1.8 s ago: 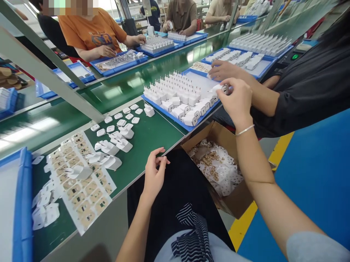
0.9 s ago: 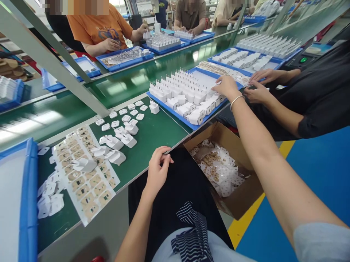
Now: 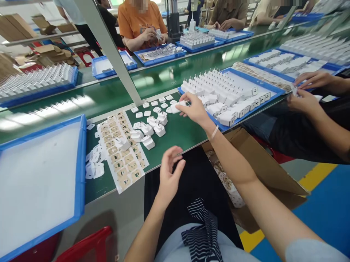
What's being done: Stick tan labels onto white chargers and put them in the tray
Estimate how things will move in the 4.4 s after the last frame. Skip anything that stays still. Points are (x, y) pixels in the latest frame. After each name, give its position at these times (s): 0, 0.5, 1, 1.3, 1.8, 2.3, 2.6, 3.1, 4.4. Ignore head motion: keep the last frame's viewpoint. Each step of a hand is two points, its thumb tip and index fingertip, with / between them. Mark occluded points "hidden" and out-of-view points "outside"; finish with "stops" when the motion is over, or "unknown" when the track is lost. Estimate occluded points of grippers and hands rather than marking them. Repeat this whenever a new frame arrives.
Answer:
white charger: (181, 106) (191, 149) (202, 156) (203, 156) (206, 159) (205, 161) (199, 161) (213, 153) (273, 89)
tan label backing: hidden (191, 146) (202, 153) (204, 152) (208, 156) (209, 157) (220, 129) hidden hidden
left hand: (183, 160)/(178, 147) (200, 152)/(186, 133) (208, 162)/(194, 133) (209, 162)/(195, 132) (215, 168)/(201, 133) (214, 171)/(198, 131) (207, 173)/(193, 135) (216, 160)/(215, 135) (196, 149)/(193, 130)
right hand: (175, 107)/(179, 103) (203, 150)/(204, 139) (213, 159)/(210, 161) (213, 159)/(212, 159) (217, 160)/(217, 164) (210, 153)/(216, 154) (226, 133)/(227, 133) (226, 168)/(225, 161) (273, 82)/(271, 90)

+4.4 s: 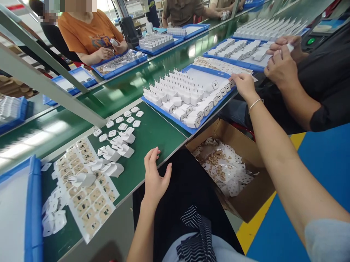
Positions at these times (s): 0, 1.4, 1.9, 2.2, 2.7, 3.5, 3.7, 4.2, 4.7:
white charger: (128, 137) (159, 163) (164, 170) (166, 173) (168, 166) (183, 168) (186, 169) (229, 119) (236, 79)
tan label backing: hidden (153, 163) (165, 170) (167, 172) (176, 169) hidden hidden hidden hidden
left hand: (170, 164)/(158, 148) (158, 168)/(155, 153) (166, 175)/(164, 163) (167, 177)/(166, 165) (164, 173)/(173, 161) (186, 170)/(178, 150) (192, 174)/(185, 154) (173, 163)/(167, 148) (167, 161)/(162, 148)
right hand: (230, 75)/(232, 82) (159, 172)/(167, 162) (169, 171)/(173, 177) (172, 173)/(175, 178) (181, 172)/(185, 179) (202, 170)/(198, 152) (194, 174)/(190, 160) (235, 123)/(240, 117) (234, 75)/(237, 81)

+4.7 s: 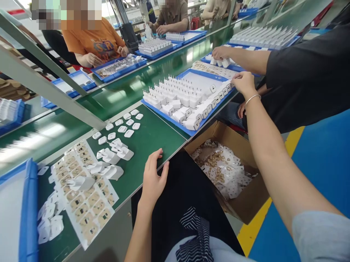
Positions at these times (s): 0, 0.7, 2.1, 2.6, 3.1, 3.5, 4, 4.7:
white charger: (234, 82) (226, 95) stops
white charger: (120, 147) (120, 147) (174, 178) (179, 176) (181, 179) (183, 182) (181, 183) (179, 184)
tan label backing: hidden hidden (172, 186) (178, 182) (181, 184) (183, 188) (182, 188) (180, 188)
left hand: (167, 162)/(163, 150) (174, 177)/(177, 173) (164, 186)/(169, 175) (169, 181)/(175, 171) (171, 183)/(178, 173) (174, 186)/(180, 176) stops
right hand: (232, 79)/(235, 85) (141, 152)/(133, 141) (177, 181)/(179, 185) (185, 181)/(189, 191) (189, 182)/(191, 191) (192, 183)/(195, 192) (184, 185)/(189, 184) (185, 182)/(187, 184)

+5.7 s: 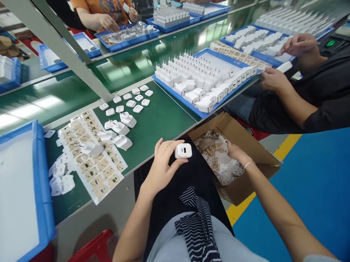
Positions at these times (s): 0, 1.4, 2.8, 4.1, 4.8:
white charger: (183, 151) (235, 67) (234, 71) stops
white charger: (124, 143) (124, 143) (158, 154) (161, 155) (168, 158)
tan label backing: hidden hidden (164, 146) (169, 149) (180, 133)
left hand: (186, 158)/(185, 144) (176, 146)/(166, 124) (161, 158)/(150, 158) (164, 161)/(151, 156) (161, 161)/(162, 155)
right hand: (218, 148)/(215, 147) (238, 50)/(243, 65) (173, 156)/(170, 157) (174, 157)/(177, 160) (184, 134)/(189, 135)

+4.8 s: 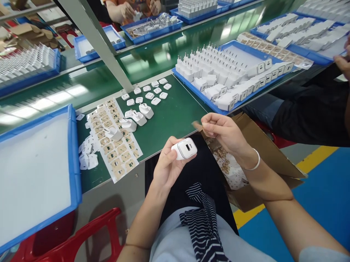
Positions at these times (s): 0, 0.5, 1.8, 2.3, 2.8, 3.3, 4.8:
white charger: (184, 149) (198, 145) (240, 75) hidden hidden hidden hidden
white charger: (147, 111) (147, 111) (147, 111) (145, 112) (172, 142) (190, 150) (193, 143)
tan label backing: hidden hidden hidden hidden (170, 142) (191, 151) hidden
left hand: (179, 150)/(178, 146) (197, 139)/(197, 139) (180, 139)/(180, 136) (166, 158)/(169, 156) (176, 149)/(169, 132) (189, 155)/(193, 142) (196, 153)/(196, 136)

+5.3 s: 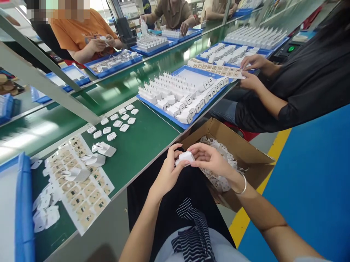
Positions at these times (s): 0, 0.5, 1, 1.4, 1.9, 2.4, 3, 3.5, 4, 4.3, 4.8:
white charger: (185, 158) (228, 65) (216, 76) hidden hidden hidden hidden hidden hidden hidden hidden
white charger: (97, 159) (97, 159) (97, 159) (97, 163) (108, 168) (147, 173) (155, 175) (144, 156) (139, 149) stops
white charger: (107, 150) (107, 150) (107, 150) (107, 150) (107, 150) (107, 150) (107, 150) (107, 150) (109, 152) (117, 153) (133, 183)
tan label backing: hidden hidden hidden hidden hidden (148, 170) (158, 172) (194, 161) hidden hidden hidden
left hand: (188, 158)/(183, 145) (158, 151)/(153, 139) (157, 151)/(153, 138) (115, 165)/(99, 160) (108, 172)/(95, 174) (150, 183)/(143, 171) (156, 186)/(155, 173) (149, 160)/(145, 152) (119, 149)/(110, 139) (119, 152)/(115, 148) (121, 183)/(130, 185)
right hand: (190, 166)/(187, 153) (225, 63)/(225, 70) (217, 63)/(223, 77) (192, 94)/(188, 87) (160, 168)/(149, 169) (155, 176)/(149, 175) (161, 178)/(166, 172) (194, 160)/(193, 159) unknown

